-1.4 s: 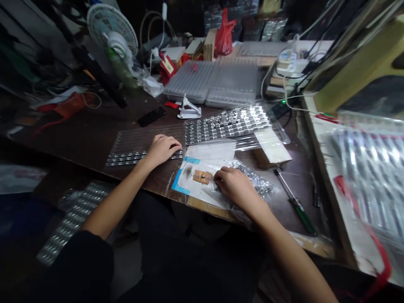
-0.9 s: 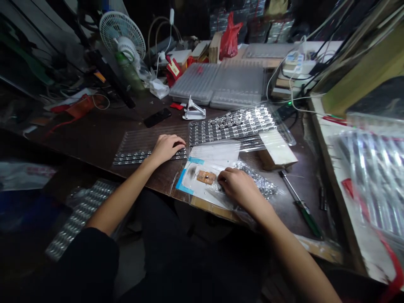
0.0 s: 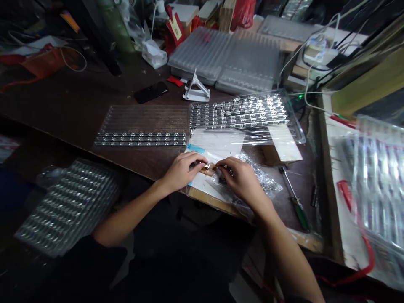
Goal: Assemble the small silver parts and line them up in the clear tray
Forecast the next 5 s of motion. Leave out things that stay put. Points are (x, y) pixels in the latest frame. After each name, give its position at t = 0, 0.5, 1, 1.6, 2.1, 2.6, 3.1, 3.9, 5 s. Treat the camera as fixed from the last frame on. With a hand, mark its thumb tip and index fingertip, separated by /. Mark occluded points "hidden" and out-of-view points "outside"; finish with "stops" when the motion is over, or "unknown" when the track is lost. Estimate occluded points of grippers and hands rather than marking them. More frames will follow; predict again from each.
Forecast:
small silver metal part: (205, 165) (204, 168) (196, 165) (211, 166) (211, 168) (199, 166) (173, 137) (175, 128) hidden
left hand: (204, 164)/(208, 164) (205, 168)/(207, 168) (196, 167)/(198, 163) (215, 166)/(215, 166) (214, 168)/(211, 169) (198, 166)/(198, 161) (175, 136)/(178, 135) (179, 127)/(181, 128) (191, 132)/(195, 132)
right hand: (221, 168)/(214, 168) (218, 167)/(213, 167) (206, 171)/(202, 170) (237, 186)/(233, 185) (237, 173)/(229, 173) (210, 168)/(205, 167) (209, 171)/(200, 170) (223, 174)/(221, 172) (232, 179)/(230, 183)

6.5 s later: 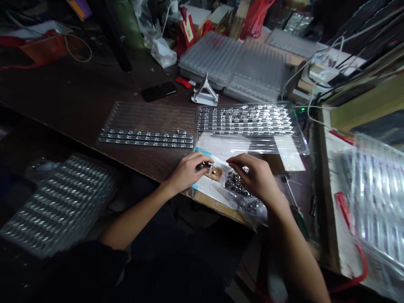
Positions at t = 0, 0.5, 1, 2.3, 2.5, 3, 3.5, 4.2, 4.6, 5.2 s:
small silver metal part: (206, 166) (209, 166) (208, 165) (209, 163) (209, 162) (209, 165) (209, 166) (214, 168) (213, 172) (205, 170)
left hand: (209, 167)/(214, 164) (214, 168)/(213, 165) (213, 167)/(213, 162) (210, 168)/(214, 161) (212, 167)/(213, 159) (213, 167)/(212, 164) (215, 170)/(215, 164) (215, 170)/(219, 162) (216, 174)/(217, 172) (205, 169)/(209, 166)
right hand: (233, 164)/(226, 166) (226, 170)/(219, 170) (228, 168)/(221, 168) (233, 167)/(223, 167) (233, 167)/(224, 167) (233, 168)/(225, 168) (234, 168)/(224, 167) (234, 167)/(225, 167) (231, 169)/(223, 168) (215, 175)/(208, 175)

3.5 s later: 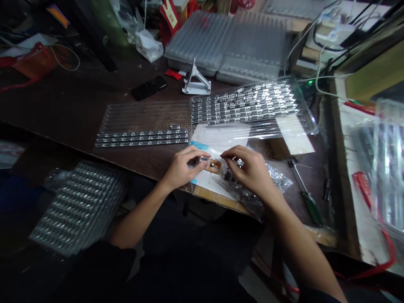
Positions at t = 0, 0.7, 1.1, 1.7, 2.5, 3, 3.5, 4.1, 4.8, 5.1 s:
small silver metal part: (203, 159) (208, 160) (209, 165) (201, 164) (195, 157) (200, 156) (216, 164) (215, 159) (181, 125) (180, 122)
left hand: (209, 162)/(210, 156) (210, 162)/(214, 154) (213, 167)/(213, 164) (201, 163)/(205, 159) (197, 159)/(201, 155) (203, 157)/(206, 155) (219, 164)/(218, 164) (215, 161)/(214, 159) (182, 124)/(185, 125) (184, 124)/(185, 126)
right hand: (229, 158)/(219, 159) (230, 157)/(220, 158) (227, 160)/(219, 160) (212, 168)/(206, 169) (217, 166)/(209, 167) (239, 157)/(234, 156) (231, 167)/(230, 169) (233, 159)/(226, 159) (215, 166)/(206, 162) (225, 161)/(219, 160)

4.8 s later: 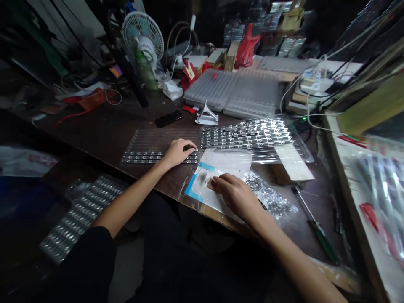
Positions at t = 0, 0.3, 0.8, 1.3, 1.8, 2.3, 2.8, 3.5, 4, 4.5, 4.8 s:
small silver metal part: (192, 148) (191, 146) (186, 148) (180, 150) stops
small silver metal part: hidden hidden (213, 145) (212, 175) (213, 184) (204, 175) (212, 179) (220, 186) (210, 183) (185, 151) (193, 149)
left hand: (193, 148)/(196, 148) (195, 148)/(196, 149) (215, 148)/(217, 146) (214, 176)/(217, 175) (214, 184)/(217, 184) (208, 176)/(209, 177) (217, 182)/(215, 180) (224, 187)/(222, 186) (215, 183)/(213, 176) (187, 152)/(189, 151) (195, 148)/(196, 149)
right hand: (220, 186)/(213, 182) (229, 181)/(224, 180) (234, 188)/(231, 190) (236, 189)/(235, 191) (234, 179)/(232, 180) (221, 184)/(215, 185) (227, 187)/(223, 185) (237, 188)/(230, 190) (222, 182)/(218, 184) (223, 189)/(214, 189) (222, 184)/(215, 178)

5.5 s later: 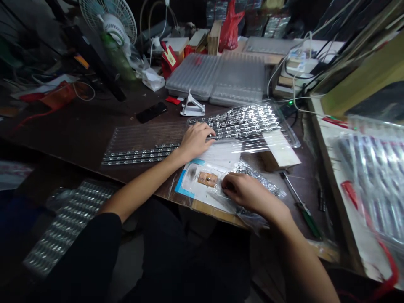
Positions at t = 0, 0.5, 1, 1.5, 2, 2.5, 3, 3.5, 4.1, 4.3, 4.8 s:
small silver metal part: (168, 145) (158, 147) stops
small silver metal part: (210, 136) (200, 170) (204, 179) (196, 177) (211, 177) (212, 178) (195, 176) (173, 144) (177, 143) (172, 143) (161, 145)
left hand: (212, 139)/(213, 138) (203, 170)/(206, 170) (205, 179)/(207, 179) (197, 178)/(198, 176) (216, 180)/(214, 178) (214, 180)/(212, 179) (197, 177)/(196, 166) (176, 144)/(179, 143) (180, 142)/(181, 143) (174, 141)/(179, 140) (223, 138)/(224, 136)
right hand: (229, 188)/(225, 191) (226, 180)/(221, 181) (220, 175)/(214, 176) (206, 182)/(201, 180) (227, 191)/(225, 192) (228, 178)/(227, 181) (209, 180)/(204, 181) (213, 183)/(205, 183) (228, 185)/(225, 184) (229, 190)/(225, 188) (229, 182)/(222, 187)

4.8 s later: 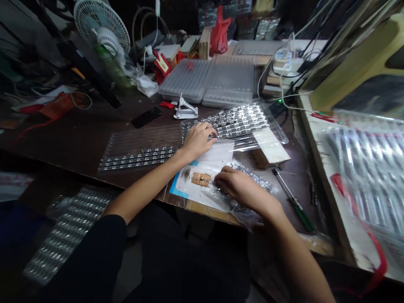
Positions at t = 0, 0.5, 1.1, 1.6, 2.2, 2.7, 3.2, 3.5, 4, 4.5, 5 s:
small silver metal part: (156, 148) (144, 151) (144, 151) (144, 151) (144, 151) (144, 151) (144, 151) (144, 151) (144, 151) hidden hidden
small silver metal part: (212, 136) (194, 170) (199, 179) (191, 177) (205, 177) (205, 177) (186, 175) (181, 174) (171, 159) (168, 144) (177, 142)
left hand: (215, 138)/(215, 136) (194, 169)/(197, 169) (199, 179)/(199, 179) (191, 178)/(191, 177) (208, 178)/(205, 178) (207, 178)/(204, 178) (188, 177)/(186, 168) (182, 176)/(180, 166) (171, 159)/(174, 156) (170, 145)/(172, 144) (178, 142)/(183, 141)
right hand: (222, 180)/(215, 185) (217, 172)/(212, 172) (213, 175)/(204, 175) (201, 182)/(196, 181) (219, 179)/(220, 180) (218, 172)/(213, 173) (216, 170)/(213, 168) (206, 173)/(205, 174) (203, 180)/(197, 182) (203, 182)/(195, 182) (224, 188)/(220, 187)

